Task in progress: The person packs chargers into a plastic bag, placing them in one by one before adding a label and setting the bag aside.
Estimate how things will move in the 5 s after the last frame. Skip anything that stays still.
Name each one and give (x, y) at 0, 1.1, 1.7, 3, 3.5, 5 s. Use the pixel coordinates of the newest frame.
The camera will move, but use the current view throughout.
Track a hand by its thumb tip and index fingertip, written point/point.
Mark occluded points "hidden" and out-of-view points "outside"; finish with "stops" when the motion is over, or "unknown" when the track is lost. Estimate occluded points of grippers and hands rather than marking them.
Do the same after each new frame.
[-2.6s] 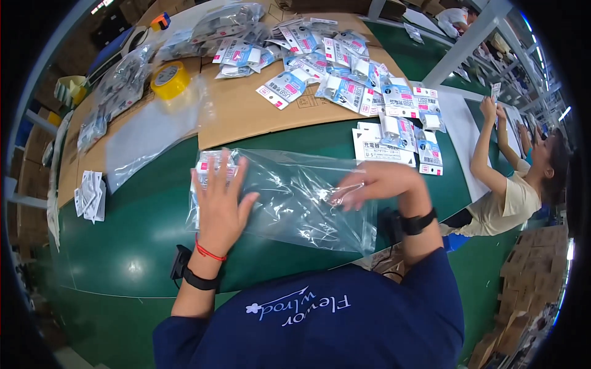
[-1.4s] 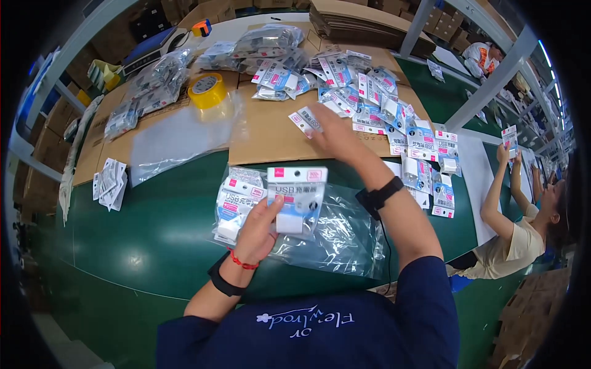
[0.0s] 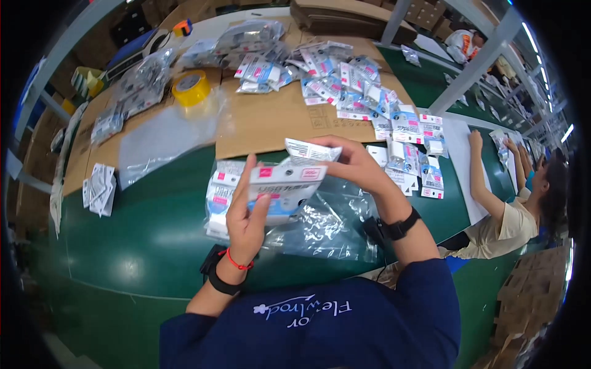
clear plastic bag: (305, 224) (305, 224) (311, 219) (250, 231) (237, 225) (309, 218)
bunch of packaged USB chargers: (284, 187) (356, 195) (380, 234) (260, 197) (236, 201) (237, 193)
left hand: (267, 193)/(264, 172) (334, 203)/(331, 196) (353, 225)/(348, 222) (362, 265)/(363, 258) (320, 233)/(318, 219) (259, 219)/(246, 181)
right hand: (320, 162)/(310, 141) (371, 184)/(368, 172) (372, 219)/(363, 210) (280, 188)/(275, 190) (266, 193)/(260, 194) (340, 238)/(332, 236)

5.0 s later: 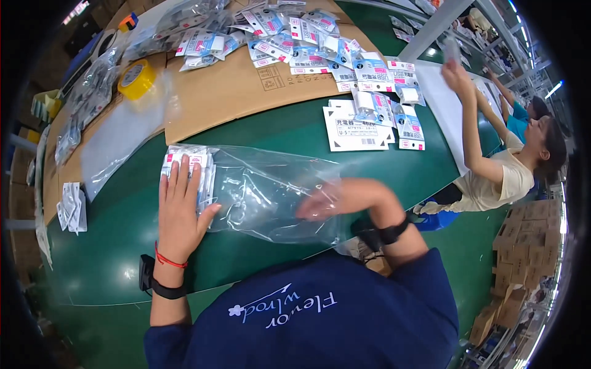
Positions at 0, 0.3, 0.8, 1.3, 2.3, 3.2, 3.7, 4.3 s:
clear plastic bag: (254, 194) (267, 204) stops
bunch of packaged USB chargers: (371, 103) (366, 99) (290, 124) (244, 164) (268, 154) (226, 183) (214, 190) (250, 177)
packaged USB charger: (409, 127) (409, 127) (409, 127) (409, 127) (409, 127) (407, 151) (388, 175) (380, 179)
left hand: (216, 203)/(195, 164) (284, 229)/(279, 186) (259, 157)/(279, 144) (230, 164)/(241, 148) (261, 180)/(252, 149) (188, 180)/(202, 150) (166, 183)/(187, 158) (202, 161)/(230, 141)
right hand: (310, 207)/(301, 206) (363, 102)/(370, 96) (318, 153)/(308, 116) (316, 53)/(338, 44) (292, 166)/(273, 141) (397, 176)/(397, 156) (418, 183)/(412, 164) (374, 216)/(370, 182)

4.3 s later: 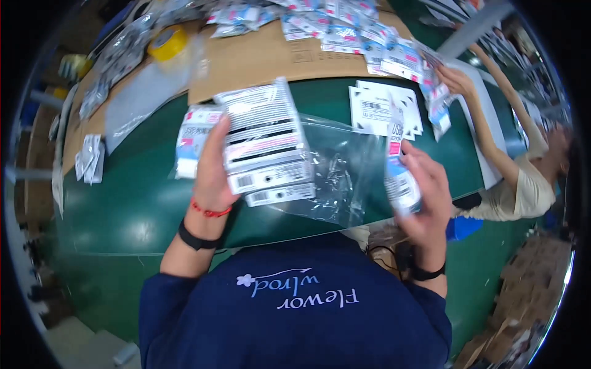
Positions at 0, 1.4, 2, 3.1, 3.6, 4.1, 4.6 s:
clear plastic bag: (314, 171) (266, 159) (267, 161) (255, 161) (256, 163) (269, 163) (263, 167)
bunch of packaged USB chargers: (196, 140) (196, 140) (196, 140) (195, 149) (187, 152) (194, 146) (194, 146)
bunch of packaged USB chargers: (265, 140) (395, 151) (357, 189) (286, 166) (245, 161) (239, 154) (238, 153)
bunch of packaged USB chargers: hidden hidden hidden hidden hidden (432, 117) (412, 107)
left hand: (219, 119)/(251, 104) (326, 180)/(323, 174) (337, 189)/(336, 181) (338, 232)/(339, 226) (338, 240)/(346, 231) (295, 196)/(294, 158) (331, 189)/(331, 137)
right hand: (388, 203)/(388, 165) (413, 145)/(409, 126) (352, 175)/(344, 168) (309, 157)/(307, 156) (269, 161)/(266, 167) (374, 155)/(370, 148) (402, 126)/(408, 100)

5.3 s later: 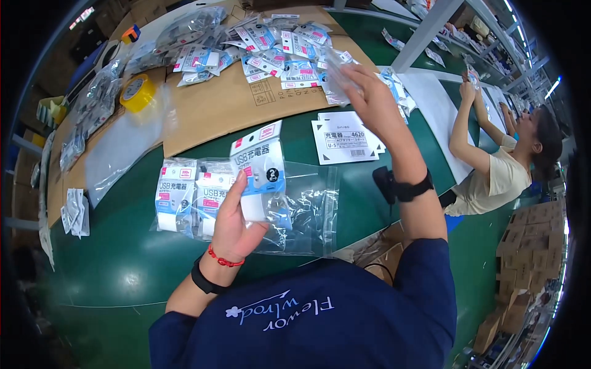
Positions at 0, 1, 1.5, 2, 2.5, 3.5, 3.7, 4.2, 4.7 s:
clear plastic bag: (259, 214) (259, 214) (259, 214) (259, 214) (259, 214) (239, 200) (233, 206) (221, 208) (217, 207)
bunch of packaged USB chargers: (214, 198) (214, 198) (214, 198) (214, 198) (214, 198) (214, 198) (220, 203) (205, 209) (201, 209)
bunch of packaged USB chargers: (260, 171) (282, 180) (288, 178) (282, 178) (302, 171) (329, 225) (284, 200) (246, 208) (239, 201)
left hand: (240, 173)/(262, 160) (271, 186)/(271, 162) (278, 187)/(281, 165) (281, 183)/(279, 167) (272, 179)/(263, 166) (311, 217)/(307, 214) (311, 224)/(310, 221) (318, 241)/(322, 231) (318, 242)/(324, 229)
right hand: (344, 93)/(336, 79) (291, 181)/(292, 140) (287, 181)/(292, 136) (301, 154)/(298, 130) (323, 153)/(321, 134) (312, 202)/(298, 187) (286, 186)/(274, 177) (258, 194)/(256, 180) (255, 192)/(250, 194)

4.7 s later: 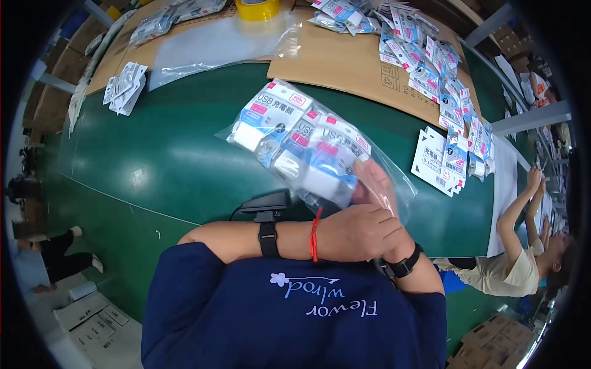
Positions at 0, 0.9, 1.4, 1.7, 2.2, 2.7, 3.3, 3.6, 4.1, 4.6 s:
clear plastic bag: (314, 155) (317, 155) (343, 171) (348, 173) (349, 170) (363, 179) (363, 179) (363, 179) (361, 182) (330, 170)
bunch of packaged USB chargers: (334, 161) (317, 136) (333, 140) (328, 143) (329, 144) (334, 144) (328, 147) (326, 148) (322, 151) hidden
white printed label: (432, 163) (432, 163) (432, 163) (432, 163) (424, 159) (449, 139) (402, 144) (412, 163) (393, 224) (338, 154)
left hand: (383, 240)/(396, 232) (366, 189)/(373, 162) (344, 174)/(348, 128) (341, 176)/(347, 131) (341, 176)/(344, 131) (372, 173)/(380, 132) (372, 127)/(381, 117) (363, 129)/(366, 127) (279, 94)/(282, 89) (239, 109)/(242, 104)
right hand: (349, 161)/(341, 159) (357, 154)/(344, 151) (433, 223)/(422, 216) (448, 317)/(427, 314) (426, 170)/(431, 157) (459, 150)/(459, 134) (442, 165)/(440, 160) (445, 185)/(446, 188) (423, 233)/(421, 235) (375, 179)/(367, 178)

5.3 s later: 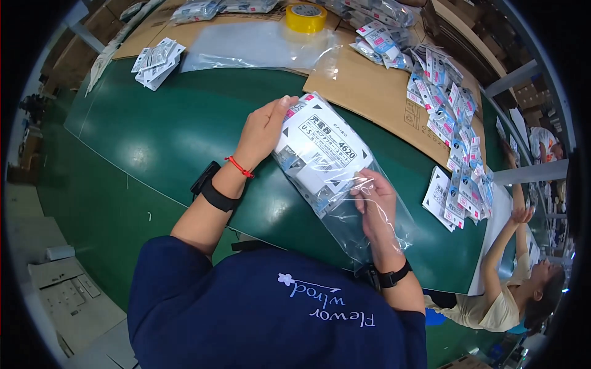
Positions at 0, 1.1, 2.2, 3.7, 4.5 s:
clear plastic bag: (337, 180) (341, 179) (337, 205) (357, 217) (338, 210)
white printed label: (323, 143) (329, 145) (319, 141) (338, 158) (313, 142)
left hand: (285, 99)/(295, 101) (316, 142)/(322, 110) (331, 277)/(342, 272) (321, 270)/(333, 267) (298, 235)/(303, 232)
right hand: (358, 179)/(355, 171) (357, 198)/(357, 185) (369, 271)/(370, 267) (363, 272)/(365, 270) (396, 224)/(392, 200)

